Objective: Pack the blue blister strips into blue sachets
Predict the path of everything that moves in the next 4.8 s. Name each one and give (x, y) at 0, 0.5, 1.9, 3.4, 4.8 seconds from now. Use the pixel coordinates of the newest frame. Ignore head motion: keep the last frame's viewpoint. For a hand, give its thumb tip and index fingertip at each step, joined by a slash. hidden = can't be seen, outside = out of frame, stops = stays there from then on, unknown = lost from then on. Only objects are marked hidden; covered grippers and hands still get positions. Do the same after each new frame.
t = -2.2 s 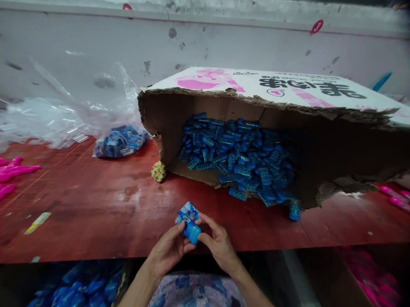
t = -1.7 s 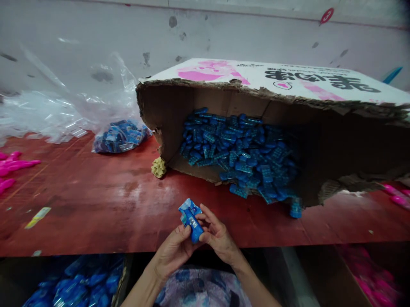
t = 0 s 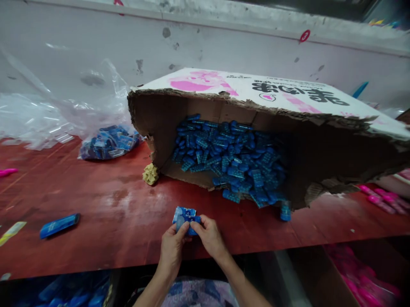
blue sachet: (187, 225) (187, 222) (184, 226) (187, 234) (100, 219)
blue blister strip: (231, 196) (231, 196) (202, 219) (189, 246) hidden
left hand: (190, 223)/(190, 223) (192, 220)/(191, 225) (182, 224)/(185, 230) (186, 238)/(194, 231) (116, 232)/(132, 222)
right hand: (191, 221)/(190, 227) (194, 220)/(190, 227) (202, 221)/(205, 203) (187, 265)/(196, 212) (192, 219)/(188, 214)

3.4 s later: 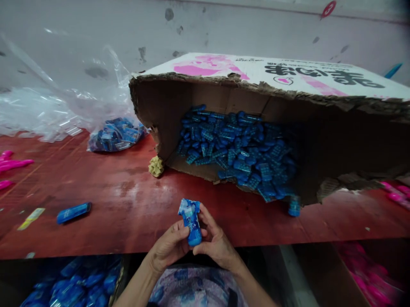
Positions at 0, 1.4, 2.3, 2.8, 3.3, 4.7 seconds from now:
blue sachet: (192, 227) (102, 210) stops
blue sachet: hidden (190, 208) (189, 218) (192, 211) hidden (186, 218)
blue blister strip: (294, 206) (294, 206) (294, 206) (294, 206) (286, 204) (205, 225)
left hand: (191, 229)/(199, 224) (124, 221)/(139, 212) (190, 214)/(190, 215) (201, 219)/(197, 218) unknown
right hand: (192, 255)/(201, 205) (197, 211)/(193, 206) (194, 215)/(190, 217) (204, 209)/(201, 220) (290, 208)/(294, 203) (206, 227)/(202, 216)

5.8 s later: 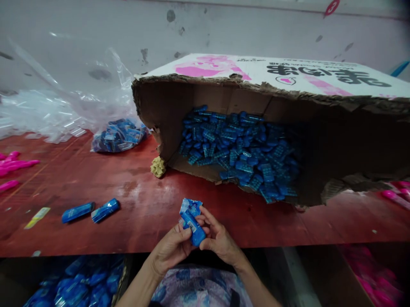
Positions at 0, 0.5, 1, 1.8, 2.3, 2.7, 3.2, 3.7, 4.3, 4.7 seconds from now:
blue sachet: (193, 228) (148, 212) (117, 208) stops
blue sachet: hidden hidden (191, 208) (191, 212) (192, 209) (191, 213) (190, 220) stops
blue blister strip: hidden hidden hidden hidden hidden hidden (222, 192) (216, 197) (205, 224) (202, 226)
left hand: (193, 229)/(200, 222) (142, 213)/(155, 208) (172, 221)/(174, 217) (195, 212)/(194, 215) (200, 212)/(200, 215) (191, 217)/(191, 221) (189, 221)/(188, 224) (183, 219)/(184, 221) (183, 217)/(184, 223) (182, 216)/(185, 222)
right hand: (199, 246)/(200, 207) (195, 222)/(193, 209) (200, 206)/(196, 208) (199, 210)/(196, 214) (203, 207)/(201, 215) (239, 177)/(240, 172) (222, 195)/(223, 187) (218, 203)/(216, 195) (204, 230)/(199, 219) (202, 233)/(198, 221)

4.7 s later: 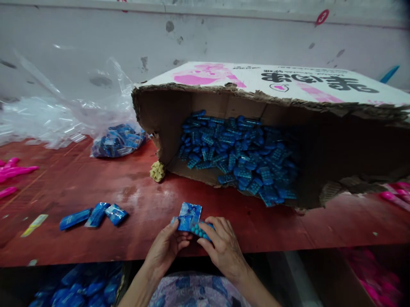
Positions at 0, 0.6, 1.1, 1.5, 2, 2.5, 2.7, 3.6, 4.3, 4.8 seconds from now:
blue sachet: (187, 223) (188, 221) (192, 230) (193, 231) (191, 229) (190, 229) (170, 221) (140, 211) stops
left hand: (182, 221)/(185, 227) (188, 221)/(191, 223) (191, 234)/(197, 228) (192, 233)/(196, 232) (193, 231)/(199, 228) (194, 234)/(200, 232) (167, 221)/(175, 219) (190, 221)/(191, 221) (195, 219)/(196, 224) (192, 223)/(190, 226)
right hand: (202, 238)/(198, 226) (197, 237)/(192, 226) (193, 259)/(196, 213) (197, 255)/(197, 210) (197, 253)/(196, 209) (195, 248)/(193, 212) (189, 238)/(189, 214) (196, 220)/(196, 209) (201, 212)/(201, 222) (223, 178)/(222, 175)

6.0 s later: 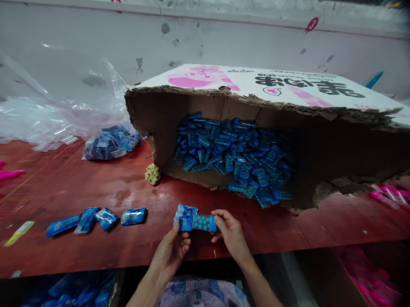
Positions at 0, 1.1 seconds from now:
blue sachet: (184, 223) (189, 236)
left hand: (181, 222)/(182, 228) (186, 228)/(192, 223)
right hand: (215, 215)/(212, 214) (196, 243)/(199, 219)

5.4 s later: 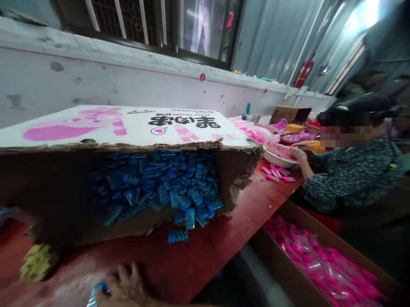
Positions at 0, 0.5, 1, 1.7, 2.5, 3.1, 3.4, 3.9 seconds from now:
blue sachet: (98, 294) (104, 291) (110, 288) outside outside outside stops
blue blister strip: (178, 236) (178, 236) (178, 236) (178, 236) (178, 236) (159, 253) (145, 265) (124, 295)

